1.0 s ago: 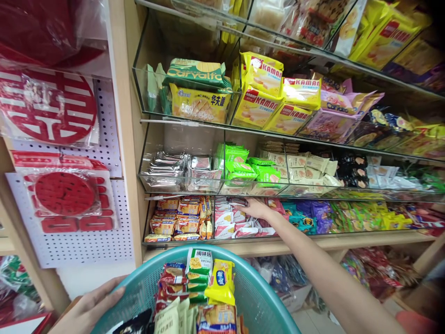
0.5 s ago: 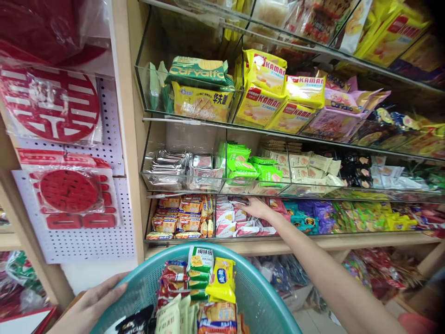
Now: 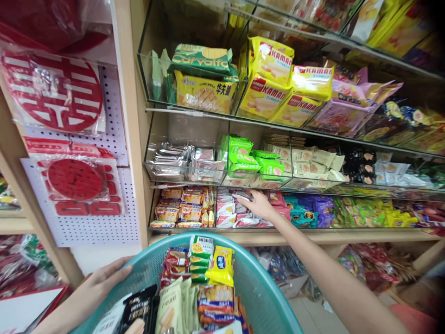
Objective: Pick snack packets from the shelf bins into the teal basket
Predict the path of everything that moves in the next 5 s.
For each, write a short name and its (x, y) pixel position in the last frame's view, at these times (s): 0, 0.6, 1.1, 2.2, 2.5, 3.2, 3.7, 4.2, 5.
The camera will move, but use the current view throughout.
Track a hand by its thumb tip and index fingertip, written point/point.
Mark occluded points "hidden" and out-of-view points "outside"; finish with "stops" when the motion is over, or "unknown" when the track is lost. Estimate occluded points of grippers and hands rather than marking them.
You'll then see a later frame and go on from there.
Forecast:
teal plastic basket: (195, 295) outside outside outside outside (184, 326) outside outside outside
white and red snack packets: (241, 196) (242, 289) outside outside outside stops
left hand: (135, 264)/(143, 256) (138, 268)/(148, 259) (134, 271)/(146, 265) stops
right hand: (239, 197)/(242, 190) (239, 319)/(229, 277) outside outside outside/(201, 317) (229, 207)/(226, 200) (229, 211)/(228, 206) (229, 211)/(226, 206) (236, 207)/(235, 203)

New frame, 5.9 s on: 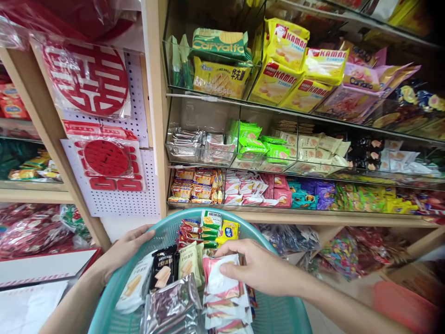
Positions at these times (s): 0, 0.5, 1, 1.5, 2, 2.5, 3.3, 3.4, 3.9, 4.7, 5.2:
teal plastic basket: (199, 286) (195, 283) (195, 281) (197, 280) (199, 272) (201, 271) (208, 257) (208, 256) (208, 254) (207, 256) (202, 272)
white and red snack packets: (222, 275) (218, 280) (221, 288) (217, 289) (215, 289) (212, 291) (224, 269) stops
right hand: (225, 270)/(215, 262) (215, 292)/(209, 280) (228, 317)/(210, 281) (218, 317)/(205, 282) (209, 316)/(204, 276) (205, 306)/(201, 274) (242, 184)/(238, 179) (238, 184)/(235, 179) (236, 187)/(233, 182) (232, 190)/(235, 186) (241, 189)/(241, 185)

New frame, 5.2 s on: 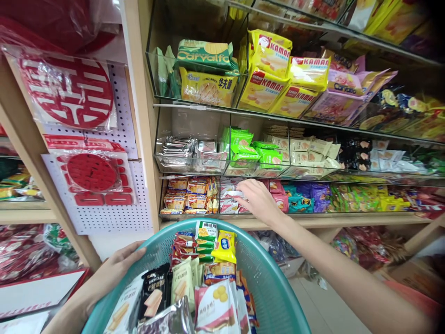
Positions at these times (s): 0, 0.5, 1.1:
white and pink snack packets: (235, 194) (220, 259) (211, 294)
right hand: (236, 198)/(236, 194) (220, 257)/(221, 248) (211, 283)/(210, 280)

